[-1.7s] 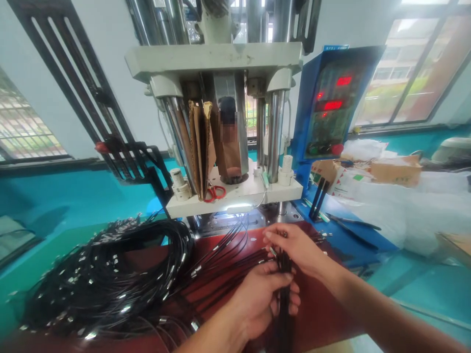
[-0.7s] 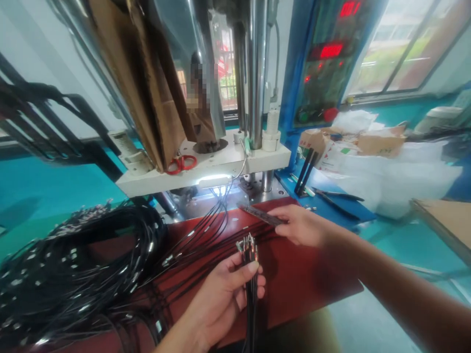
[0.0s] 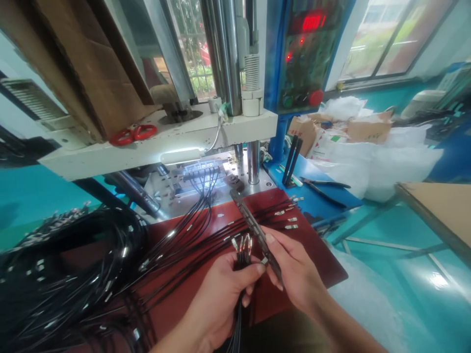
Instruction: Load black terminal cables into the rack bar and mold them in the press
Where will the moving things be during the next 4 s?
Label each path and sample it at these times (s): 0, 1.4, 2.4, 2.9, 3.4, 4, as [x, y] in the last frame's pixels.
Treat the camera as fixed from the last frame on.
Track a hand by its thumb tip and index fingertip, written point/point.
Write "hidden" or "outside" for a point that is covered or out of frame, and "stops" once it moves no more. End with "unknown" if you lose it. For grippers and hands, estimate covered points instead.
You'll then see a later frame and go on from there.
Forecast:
bunch of black terminal cables: [241, 279] [235, 271] [239, 278] [240, 277] [225, 266] [232, 274]
left hand: [265, 265]/[260, 266] [240, 240]/[244, 240] [261, 258]/[256, 263] [261, 254]/[258, 264] [232, 233]/[236, 232] [244, 244]/[247, 237]
right hand: [269, 234]/[257, 226] [277, 237]/[266, 226] [272, 238]/[262, 228] stops

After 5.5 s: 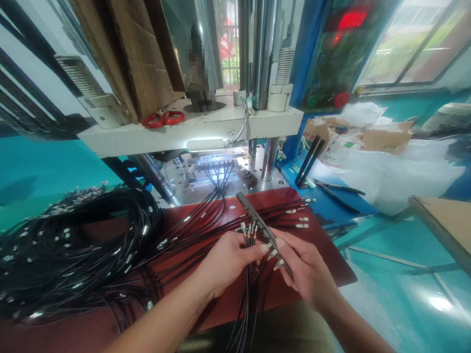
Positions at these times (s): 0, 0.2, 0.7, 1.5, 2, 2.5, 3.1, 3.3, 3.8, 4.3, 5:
bunch of black terminal cables: [248, 272] [242, 264] [239, 264] [236, 269] [240, 269] [228, 272] [236, 272] [235, 273] [237, 271] [244, 272] [246, 273]
left hand: [269, 245]/[267, 254] [250, 232]/[252, 228] [254, 233]/[248, 232] [263, 239]/[258, 244] [264, 238]/[259, 241] [242, 230]/[238, 233] [256, 228]/[248, 240] [256, 228]/[248, 240] [228, 228]/[227, 223] [251, 230]/[247, 234] [235, 219]/[235, 225]

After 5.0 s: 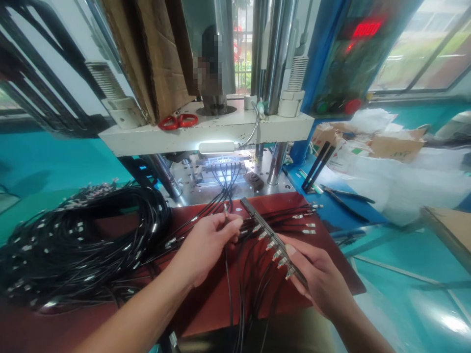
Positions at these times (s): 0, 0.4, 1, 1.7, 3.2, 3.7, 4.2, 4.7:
bunch of black terminal cables: [250, 277] [250, 275] [250, 276] [252, 279] [252, 265] stops
bunch of black terminal cables: [224, 198] [224, 198] [224, 198] [224, 198] [211, 199] [151, 205] [64, 214] hidden
left hand: [243, 221]/[242, 228] [241, 228]/[236, 232] [251, 222]/[244, 234] [247, 223]/[243, 228] [225, 179]/[223, 180] unknown
right hand: [286, 244]/[272, 234] [286, 246]/[271, 235] [287, 246]/[271, 235] [278, 250]/[267, 242] unknown

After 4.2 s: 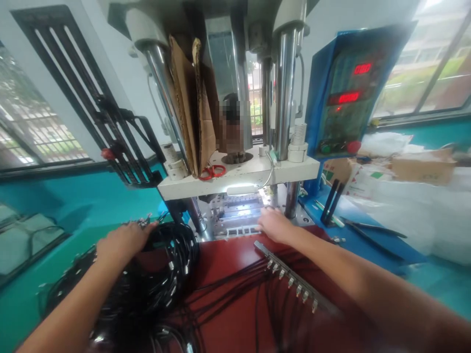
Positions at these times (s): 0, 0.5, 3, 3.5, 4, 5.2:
bunch of black terminal cables: [280, 309] [280, 309] [246, 246] [248, 245] [250, 243] [248, 240]
left hand: [159, 220]/[148, 230] [230, 248]/[235, 246] [242, 254]/[243, 257] [244, 245]/[245, 248] [226, 207]/[232, 204] [232, 209]/[241, 199]
right hand: [256, 226]/[262, 229] [251, 222]/[250, 225] unknown

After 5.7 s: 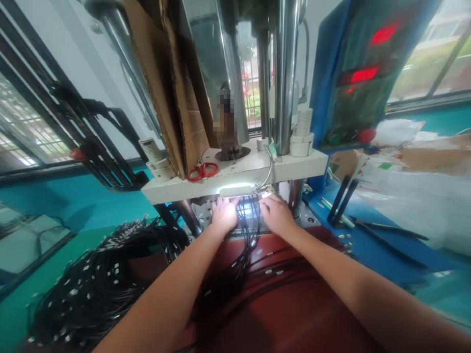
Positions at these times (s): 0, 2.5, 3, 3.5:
right hand: [263, 204]/[259, 205] [260, 202]/[258, 198] [246, 203]/[248, 199] [245, 202]/[247, 201]

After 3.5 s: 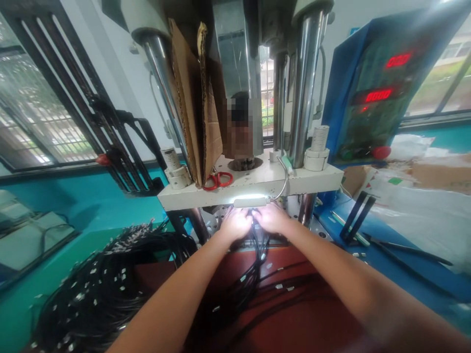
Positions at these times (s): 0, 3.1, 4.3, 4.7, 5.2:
bunch of black terminal cables: [258, 253] [258, 280] hidden hidden hidden
bunch of black terminal cables: [280, 284] [280, 284] [284, 264] [256, 255] [270, 250]
left hand: [249, 214]/[251, 208] outside [308, 293]/[302, 282] [262, 277]/[262, 268] [267, 271]/[269, 263]
right hand: [254, 211]/[256, 210] outside/[319, 298] unknown

